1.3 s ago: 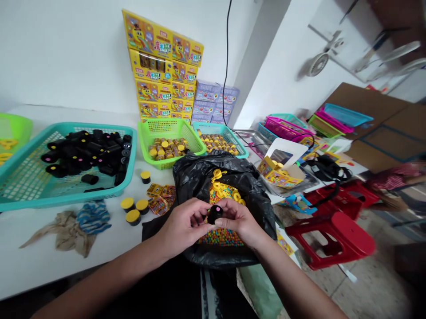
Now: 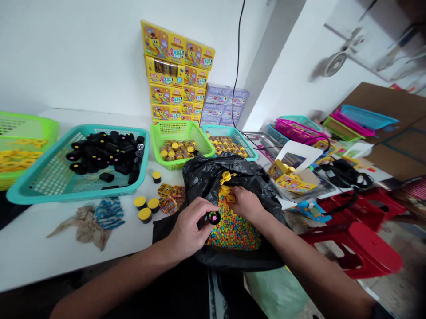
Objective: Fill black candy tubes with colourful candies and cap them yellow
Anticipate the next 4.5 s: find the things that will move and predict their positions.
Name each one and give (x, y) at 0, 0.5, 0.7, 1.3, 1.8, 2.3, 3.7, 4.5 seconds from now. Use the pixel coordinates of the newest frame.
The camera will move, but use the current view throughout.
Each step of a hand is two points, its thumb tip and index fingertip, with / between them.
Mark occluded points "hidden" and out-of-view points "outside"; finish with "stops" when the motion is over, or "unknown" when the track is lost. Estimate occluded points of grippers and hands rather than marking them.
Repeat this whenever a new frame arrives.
black candy tube with pink dot: (212, 217) (211, 214) (217, 218) (221, 218) (221, 219) (220, 217) (228, 219) (227, 219)
yellow cap: hidden hidden hidden hidden hidden (239, 200) (228, 208) (227, 212)
left hand: (209, 221)/(220, 212) (215, 220)/(216, 209) (217, 224)/(223, 215) (221, 223)/(227, 218) (227, 230)/(227, 217) (225, 227)/(225, 216) (234, 210)/(229, 218) (228, 203)/(222, 216)
right hand: (230, 201)/(231, 195) (228, 226)/(223, 230) (231, 211)/(226, 211) (234, 214)/(232, 209) (233, 209)/(232, 210) (236, 205)/(235, 206) (231, 201)/(228, 211) (228, 198)/(227, 206)

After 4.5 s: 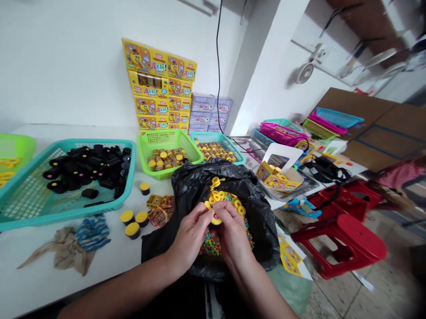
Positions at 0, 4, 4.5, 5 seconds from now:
black candy tube with pink dot: (216, 225) (127, 237) stops
yellow cap: (216, 218) (125, 233) stops
black candy tube with yellow dot: hidden hidden (130, 179) (208, 212)
left hand: (215, 209)/(211, 222) (94, 204)/(99, 201) (136, 186)/(132, 179) (215, 219)/(206, 212)

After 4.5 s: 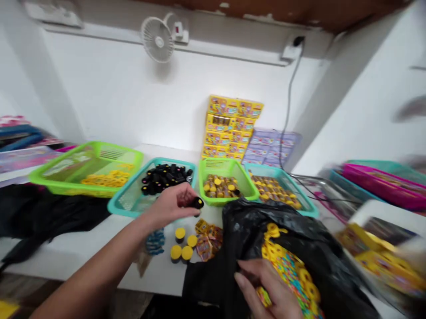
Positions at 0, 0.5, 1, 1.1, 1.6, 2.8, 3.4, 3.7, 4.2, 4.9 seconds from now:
black candy tube with yellow dot: (196, 203) (268, 275) (272, 283) (273, 285) (277, 294) (263, 280) (263, 292) (263, 293) (256, 292) (255, 299)
yellow cap: hidden hidden hidden hidden hidden (270, 282) (267, 286) (266, 282) (260, 283) (260, 292)
left hand: (199, 212)/(197, 203) (281, 295)/(267, 274) (262, 260)/(258, 259) (261, 261)/(258, 262) outside/(290, 287) (280, 306)/(266, 285) (283, 317)/(268, 293) (272, 291)/(261, 278) (263, 272)/(252, 285) (255, 271)/(251, 292)
right hand: (241, 273)/(240, 261) (278, 289)/(268, 275) (276, 293)/(271, 280) (270, 301)/(263, 284) (284, 309)/(283, 296) (276, 278)/(276, 275) (267, 280)/(263, 287) (268, 276)/(266, 280) (267, 277)/(260, 277) (253, 302)/(250, 277)

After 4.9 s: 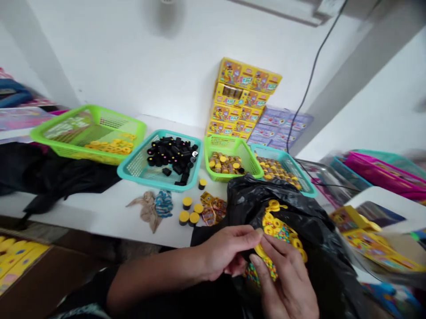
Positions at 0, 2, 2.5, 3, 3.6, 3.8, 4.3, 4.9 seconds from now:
black candy tube with yellow dot: (256, 254) (198, 225) stops
yellow cap: (261, 249) (198, 221) stops
black candy tube with yellow dot: hidden hidden (179, 178) (188, 171) (277, 250) (263, 248) (264, 256) (252, 241)
left hand: (261, 232)/(254, 249) (178, 184)/(175, 182) (172, 188)/(177, 182) (187, 183)/(189, 173) (257, 252)/(256, 235) (258, 247)/(252, 242) (272, 267)/(277, 251) (261, 250)/(260, 231)

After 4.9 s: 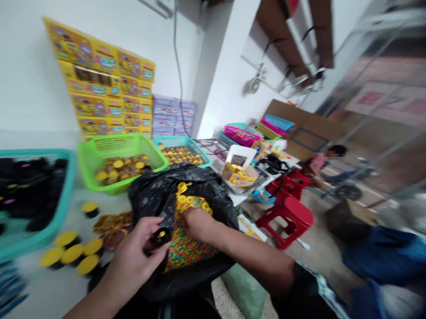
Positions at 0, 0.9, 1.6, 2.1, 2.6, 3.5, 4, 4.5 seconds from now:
black candy tube with yellow dot: (160, 237) (170, 234) (177, 231) (177, 234) (166, 244) (63, 281) (54, 287) (54, 287)
yellow cap: hidden (173, 230) (179, 224) (179, 226) (171, 237) (69, 270) (49, 283) (49, 283)
black candy tube with pink dot: hidden hidden hidden hidden hidden hidden (18, 217) (40, 197)
left hand: (169, 239)/(167, 222) (175, 241)/(174, 227) (179, 216)/(177, 227) (177, 218)/(173, 232) (169, 227)/(167, 240) (81, 276)/(61, 284) (18, 207)/(8, 220) (62, 206)/(57, 197)
right hand: (185, 226)/(183, 227) (171, 226)/(177, 226) (180, 216)/(182, 223) (183, 221)/(179, 224) (170, 234)/(171, 231) unknown

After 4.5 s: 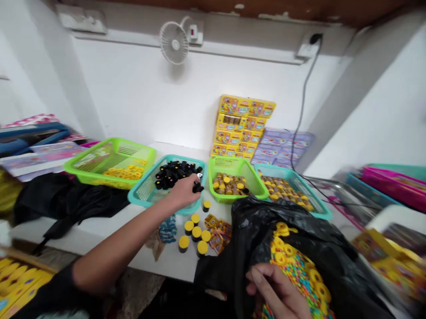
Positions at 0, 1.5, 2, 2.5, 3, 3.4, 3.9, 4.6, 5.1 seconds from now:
black candy tube with pink dot: (198, 187) (287, 291) (290, 292) (286, 287) (282, 288) (283, 287) (282, 289) (291, 291) (286, 290)
yellow cap: hidden hidden hidden (322, 286) (295, 291) (295, 290) (291, 289) (298, 286) (290, 280)
left hand: (203, 197)/(203, 190) (294, 311)/(291, 295) (300, 314)/(294, 292) (296, 310)/(289, 290) (296, 311)/(291, 297) (299, 313)/(294, 298) (295, 308)/(289, 296) (295, 272)/(289, 288) (291, 271)/(283, 284)

